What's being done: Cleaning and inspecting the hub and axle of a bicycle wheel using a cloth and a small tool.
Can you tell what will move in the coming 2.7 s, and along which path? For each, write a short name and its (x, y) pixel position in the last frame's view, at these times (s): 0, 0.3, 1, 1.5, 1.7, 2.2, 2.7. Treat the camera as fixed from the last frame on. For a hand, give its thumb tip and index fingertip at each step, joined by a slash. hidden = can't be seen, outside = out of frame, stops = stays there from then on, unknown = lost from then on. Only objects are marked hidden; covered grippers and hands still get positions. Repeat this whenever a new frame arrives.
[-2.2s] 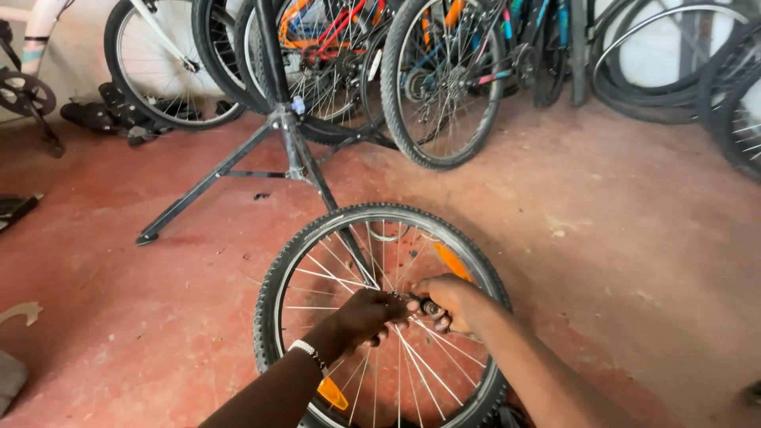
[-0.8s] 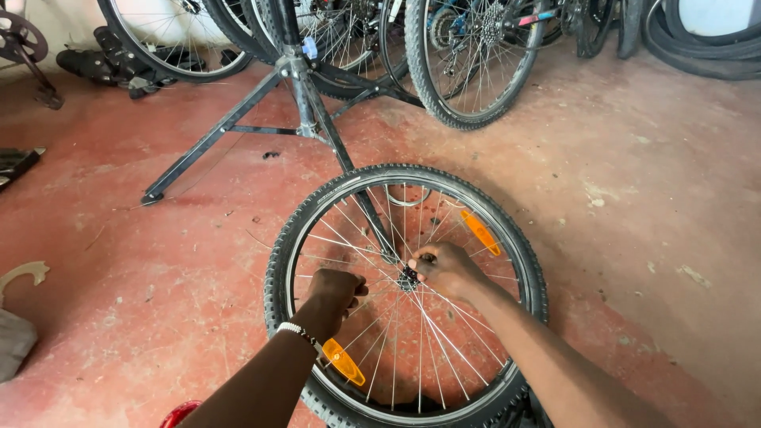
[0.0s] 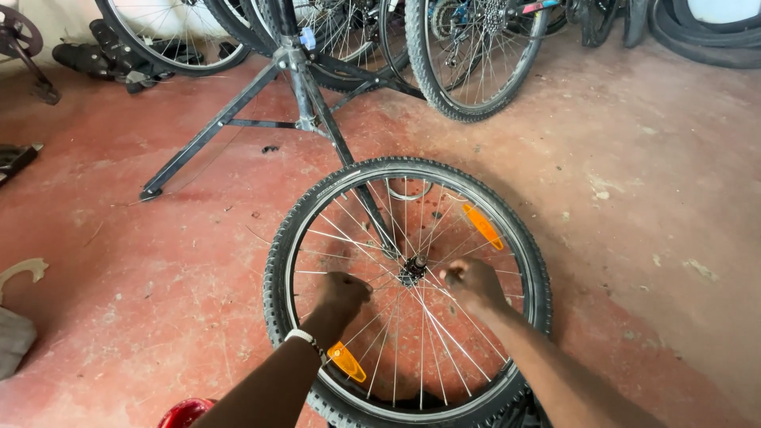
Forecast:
bicycle wheel with orange reflectors: (408, 290) (409, 285) (428, 292) (422, 293) (418, 287) (416, 267) (426, 268)
metal hub axle: (417, 265) (418, 263) (427, 242) (424, 254) (424, 250) (422, 223) (435, 225)
left hand: (366, 287)/(369, 294) (382, 295)/(382, 301) (403, 287)/(392, 295) (405, 289)/(388, 302) (415, 280)/(387, 297) (370, 210)/(394, 249) (377, 207)/(400, 249)
right hand: (442, 276)/(445, 275) (439, 287)/(441, 294) (449, 275)/(457, 285) (445, 280)/(455, 294) (451, 282)/(453, 278) (385, 282)/(390, 269) (394, 265)/(393, 265)

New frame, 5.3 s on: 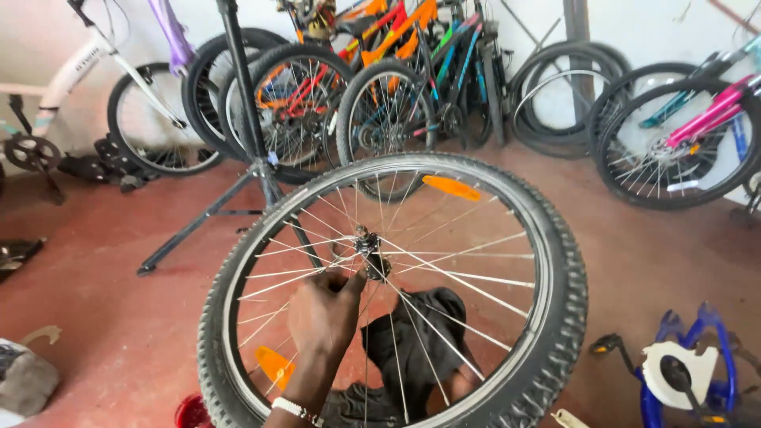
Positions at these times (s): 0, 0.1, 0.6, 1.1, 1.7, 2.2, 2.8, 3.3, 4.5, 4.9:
bicycle wheel with orange reflectors: (390, 291) (395, 293) (398, 310) (431, 335) (361, 294) (349, 323) (354, 317) (362, 328) (366, 324) (362, 321)
metal hub axle: (364, 238) (361, 237) (372, 261) (395, 297) (404, 305) (390, 271) (403, 275) (401, 280) (412, 289) (403, 300)
black cloth: hidden hidden (409, 362) (412, 386) (514, 327) (448, 258) (447, 279) (445, 286) (425, 310) (415, 314)
left hand: (359, 276)/(353, 300) (360, 270)/(353, 298) (370, 297)/(360, 316) (388, 313)/(378, 274) (385, 301)/(376, 302) (366, 301)/(379, 296) (374, 303)/(390, 297) (372, 298)/(390, 306) (384, 304)/(398, 310) (380, 300)/(397, 308)

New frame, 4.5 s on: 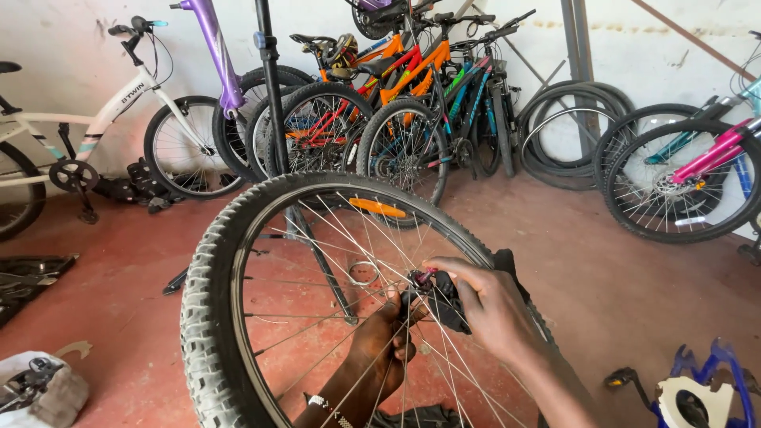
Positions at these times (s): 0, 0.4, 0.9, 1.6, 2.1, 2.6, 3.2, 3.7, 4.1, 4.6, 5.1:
bicycle wheel with orange reflectors: (371, 316) (367, 314) (367, 309) (361, 315) (358, 313) (358, 319) (351, 317) (356, 312) (360, 302) (360, 310) (359, 310)
metal hub axle: (419, 281) (409, 292) (420, 278) (412, 274) (404, 285) (410, 285) (408, 277) (411, 286) (409, 288) (413, 290) (414, 291)
left hand: (390, 296)/(405, 302) (386, 291)/(403, 300) (384, 293)/(400, 298) (379, 291)/(395, 296) (376, 291)/(398, 296) (378, 296)/(396, 303) (374, 294)/(390, 301) (376, 295)/(394, 308) (376, 295)/(386, 313) (374, 297)/(394, 310) (377, 300)/(397, 311)
right hand: (459, 286)/(430, 263) (474, 296)/(430, 288) (471, 281)/(448, 262) (450, 293)/(427, 271) (458, 304)/(418, 268) (438, 311)/(407, 283) (449, 288)/(429, 268) (448, 278)/(437, 284) (468, 258)/(440, 239) (449, 308)/(430, 294) (432, 315)/(417, 302)

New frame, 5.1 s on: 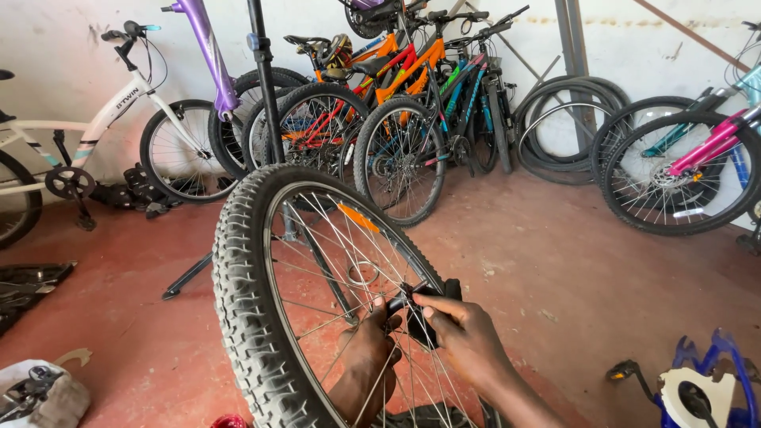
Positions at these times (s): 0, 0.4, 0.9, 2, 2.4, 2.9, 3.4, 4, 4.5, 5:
bicycle wheel with orange reflectors: (357, 311) (355, 307) (365, 303) (359, 281) (368, 281) (368, 281) (378, 282) (382, 289) (377, 292) (376, 289)
metal hub axle: (411, 291) (412, 283) (413, 283) (395, 234) (404, 231) (416, 242) (428, 242) (426, 237) (426, 239) (426, 245)
black cloth: (426, 319) (426, 319) (426, 319) (460, 244) (481, 250) (477, 281) stops
left hand: (374, 301)/(395, 312) (378, 292)/(399, 299) (384, 287)/(401, 296) (359, 243)/(387, 264) (366, 246)/(399, 252) (378, 257)/(409, 260) (385, 261)/(422, 264) (388, 254)/(420, 261) (391, 255)/(416, 262) (391, 260)/(423, 268)
right hand: (429, 314)/(415, 302) (436, 306)/(416, 284) (458, 318)/(429, 269) (444, 268)/(453, 279) (455, 269)/(480, 259) (478, 239)/(468, 233) (458, 208)/(450, 199) (443, 217)/(427, 219) (436, 223)/(424, 224) (438, 247)/(426, 227)

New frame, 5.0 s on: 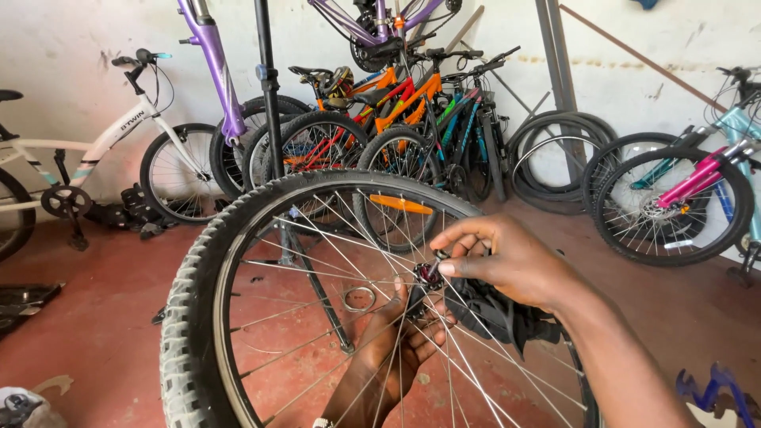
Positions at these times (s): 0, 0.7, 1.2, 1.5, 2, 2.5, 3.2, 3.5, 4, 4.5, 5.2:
bicycle wheel with orange reflectors: (380, 315) (384, 313) (383, 313) (384, 314) (383, 310) (382, 310) (369, 313) (374, 312) (365, 308) stops
left hand: (396, 285)/(428, 293) (404, 285)/(429, 298) (403, 286)/(429, 298) (404, 287)/(428, 299) (404, 288)/(424, 300) (403, 293)/(421, 295) (382, 271)/(417, 295) (386, 279)/(416, 294) (391, 281)/(415, 291) (396, 284)/(410, 290) (398, 284)/(411, 287)
right hand: (446, 274)/(433, 253) (454, 276)/(443, 258) (442, 268)/(443, 262) (458, 276)/(439, 259) (447, 245)/(466, 278) (448, 247)/(458, 264) (436, 265)/(440, 266) (447, 276)/(440, 259) (432, 265)/(443, 266) (422, 252)/(455, 276) (425, 248)/(459, 274)

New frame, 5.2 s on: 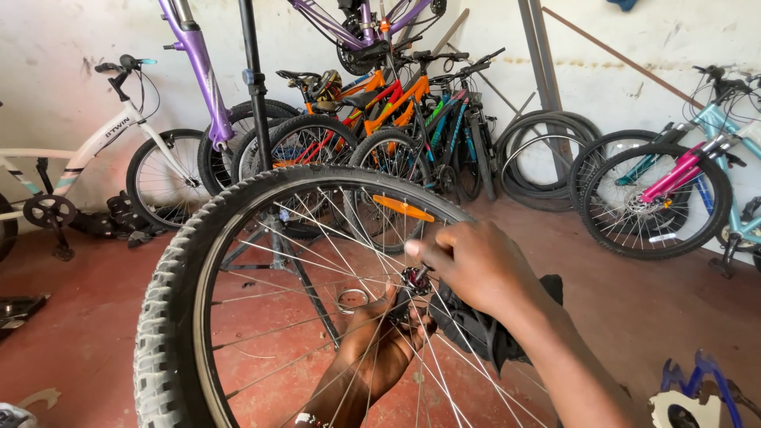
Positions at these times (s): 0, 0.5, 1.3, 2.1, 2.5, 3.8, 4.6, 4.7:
right hand: (413, 251)/(447, 276) (419, 254)/(433, 261) (424, 267)/(433, 264) (417, 264)/(439, 275) (416, 256)/(443, 274) (420, 257)/(429, 268) (416, 269)/(431, 275) (415, 248)/(427, 273)

